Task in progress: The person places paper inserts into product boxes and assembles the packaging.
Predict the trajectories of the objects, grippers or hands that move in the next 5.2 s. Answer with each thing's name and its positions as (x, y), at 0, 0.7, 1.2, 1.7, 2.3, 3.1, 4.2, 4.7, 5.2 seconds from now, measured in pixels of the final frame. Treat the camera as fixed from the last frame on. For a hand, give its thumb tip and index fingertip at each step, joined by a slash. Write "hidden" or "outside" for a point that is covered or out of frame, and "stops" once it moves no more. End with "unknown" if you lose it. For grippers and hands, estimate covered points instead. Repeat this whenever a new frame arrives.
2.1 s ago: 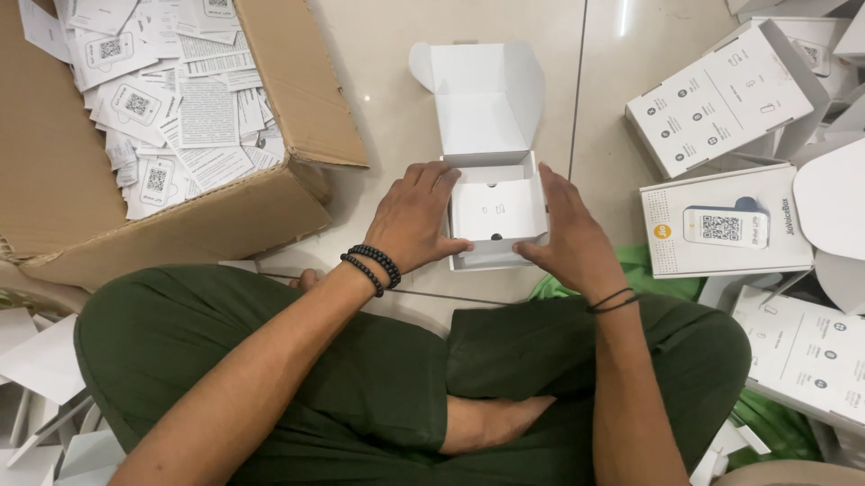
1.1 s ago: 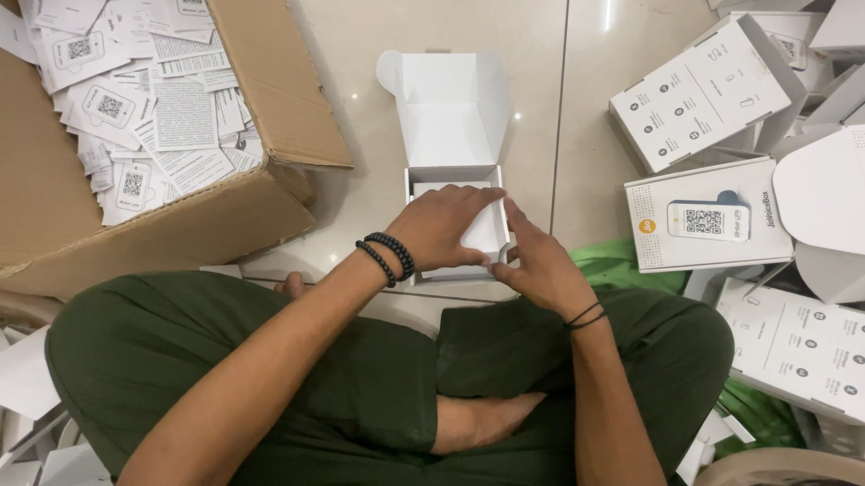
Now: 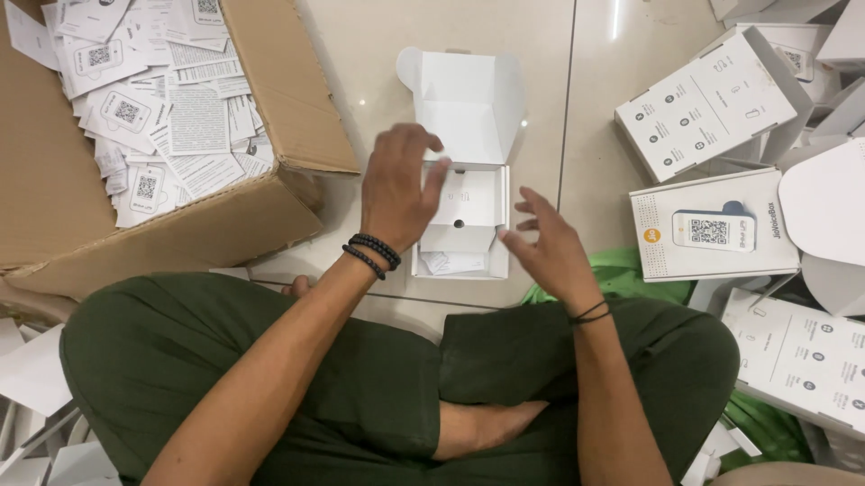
white product box: (461, 219) (468, 200) (468, 173) (469, 190) (481, 163) (483, 181) (487, 206) (510, 174) (550, 142)
left hand: (443, 170)/(436, 152) (377, 95)/(409, 119) (353, 93)/(411, 104) (451, 165)/(445, 141) (441, 149)/(421, 128) (443, 146)/(424, 133) (453, 211)/(462, 144) (459, 230)/(476, 195) (429, 237)/(433, 159)
right hand: (500, 237)/(521, 188) (603, 113)/(556, 86) (638, 130)/(558, 108) (527, 186)/(528, 155) (507, 199)/(542, 144) (534, 189)/(567, 134) (506, 220)/(519, 178) (517, 240)/(531, 184) (529, 186)/(583, 181)

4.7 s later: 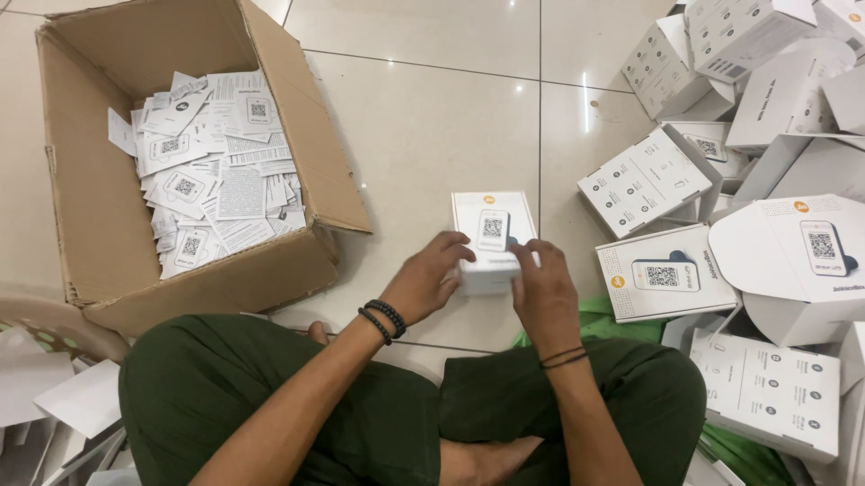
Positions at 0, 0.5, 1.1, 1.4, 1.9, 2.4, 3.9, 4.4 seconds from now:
white product box: (493, 239) (523, 217) (398, 51) hidden hidden hidden hidden hidden
second white product box: (647, 185) (647, 185) (647, 185) (647, 185) (647, 185) (647, 185) (519, 227) (532, 205)
left hand: (458, 285)/(469, 256) (432, 300)/(432, 236) (441, 303)/(455, 237) (439, 304)/(453, 240) (443, 306)/(447, 250) (536, 263)/(527, 224) (493, 255)/(466, 207) (476, 257)/(469, 209)
right hand: (505, 291)/(510, 245) (511, 251)/(554, 246) (414, 188)/(416, 168) (409, 207)/(416, 174) (483, 236)/(489, 224) (587, 240)/(580, 223) (524, 245)/(543, 217) (607, 170)/(612, 177)

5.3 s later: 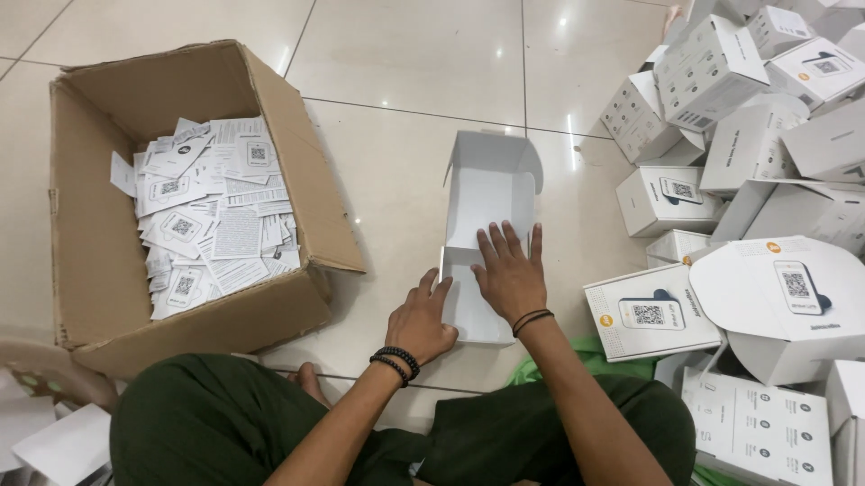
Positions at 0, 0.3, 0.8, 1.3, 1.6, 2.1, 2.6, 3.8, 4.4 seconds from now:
second white product box: (484, 277) (467, 293) (487, 281) stops
QR code leaflet: (181, 227) (181, 227) (181, 227) (200, 201) (189, 152) (223, 131) (223, 172) (210, 181) (197, 147)
Jio logo leaflet: hidden hidden hidden hidden hidden hidden hidden (222, 207) (255, 185)
left hand: (443, 330)/(445, 280) (422, 304)/(421, 270) (241, 229)/(220, 223) (258, 224)/(233, 207) (211, 174)/(188, 139) (218, 181)/(213, 152) (297, 249)/(300, 218) (211, 185)/(196, 189) (231, 176)/(234, 178)
right hand: (478, 265)/(481, 233) (444, 262)/(452, 224) (254, 210)/(240, 202) (259, 214)/(258, 208) (277, 181)/(270, 165) (277, 186)/(286, 149) (285, 193)/(285, 171) (290, 187)/(271, 170) (254, 202)/(283, 149)

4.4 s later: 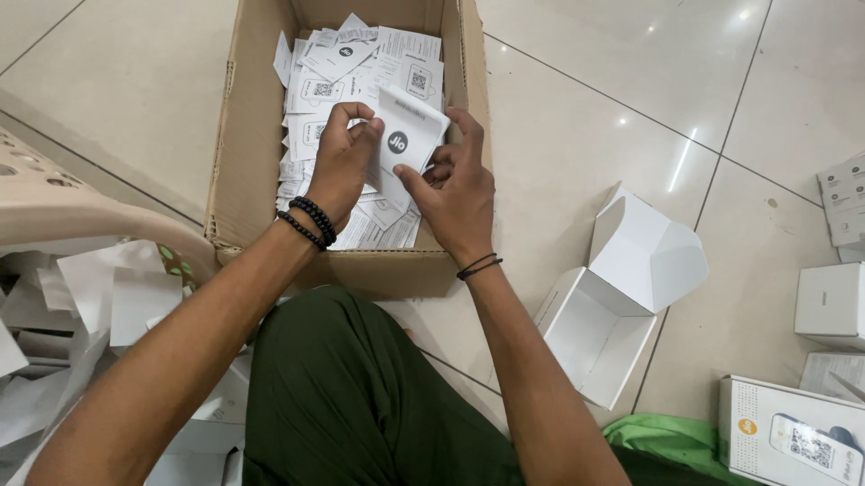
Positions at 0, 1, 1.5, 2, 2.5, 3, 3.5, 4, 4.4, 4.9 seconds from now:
second white product box: (600, 327) (600, 327) (600, 327) (600, 327) (600, 327) (564, 304) (574, 301) (599, 332) stops
QR code leaflet: (419, 108) (457, 108) (448, 123) (451, 115) (531, 155) hidden hidden hidden hidden hidden
Jio logo leaflet: (404, 144) (447, 152) (445, 162) (445, 159) (499, 189) (583, 297) (542, 302) (551, 316) (559, 328) (571, 346)
left hand: (380, 124)/(380, 127) (363, 157)/(353, 138) (367, 80)/(339, 50) (356, 67)/(338, 48) (473, 144)/(478, 128) (545, 283)/(560, 254) (529, 325)/(526, 279) (538, 278)/(540, 240) (617, 324)/(647, 268) outside
right hand: (402, 165)/(454, 115) (468, 159)/(479, 129) (469, 162)/(469, 138) (465, 162)/(470, 136) (507, 201)/(516, 176) (597, 302)/(614, 284) (542, 315)/(580, 277) (549, 272)/(568, 232) (634, 332)/(674, 293) outside

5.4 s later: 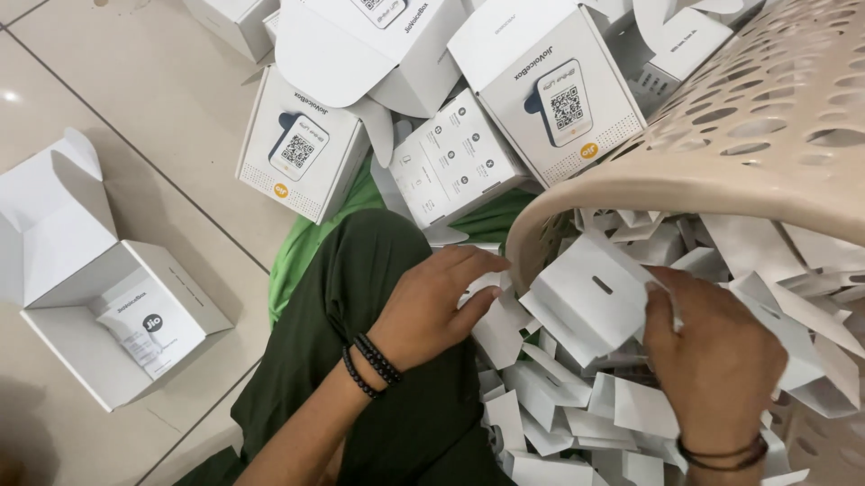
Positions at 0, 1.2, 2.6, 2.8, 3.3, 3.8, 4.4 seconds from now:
white cardboard insert with slot: (592, 297) (69, 356) (69, 380) stops
left hand: (493, 295)/(504, 268) (17, 409)/outside outside outside outside outside unknown
right hand: (657, 288)/(663, 270) (85, 346)/(79, 322) outside outside outside outside outside

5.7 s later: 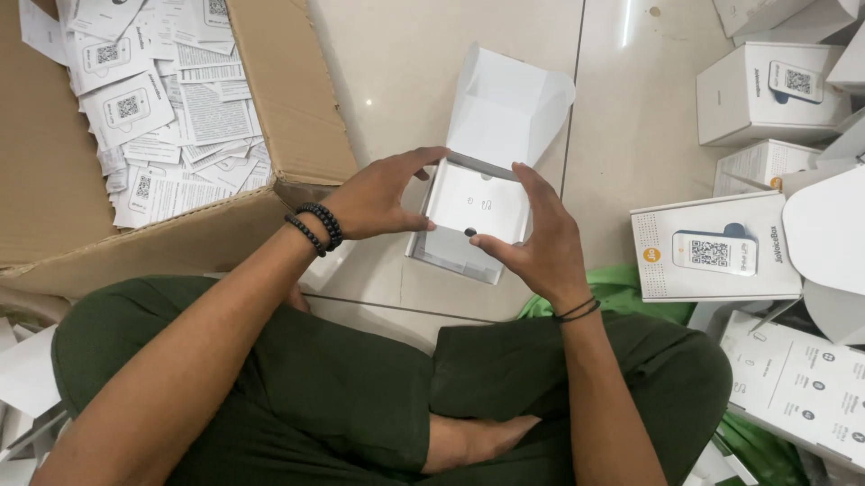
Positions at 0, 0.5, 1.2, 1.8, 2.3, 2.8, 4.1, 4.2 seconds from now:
second white cardboard insert with round holes: (477, 205) (467, 208) (475, 218) (466, 207) (457, 208) (457, 208) hidden hidden
left hand: (431, 234)/(445, 150) (420, 227)/(440, 156) (452, 248)/(468, 178) (442, 219)/(453, 204) (402, 114)/(367, 94) (361, 81)/(398, 75) (421, 134)/(438, 139) (422, 142)/(440, 143)
right hand: (471, 243)/(518, 165) (464, 242)/(502, 178) (485, 267)/(522, 197) (495, 270)/(505, 204) (527, 150)/(514, 139) (636, 111)/(562, 87) (543, 189)/(527, 160) (539, 193)/(523, 164)

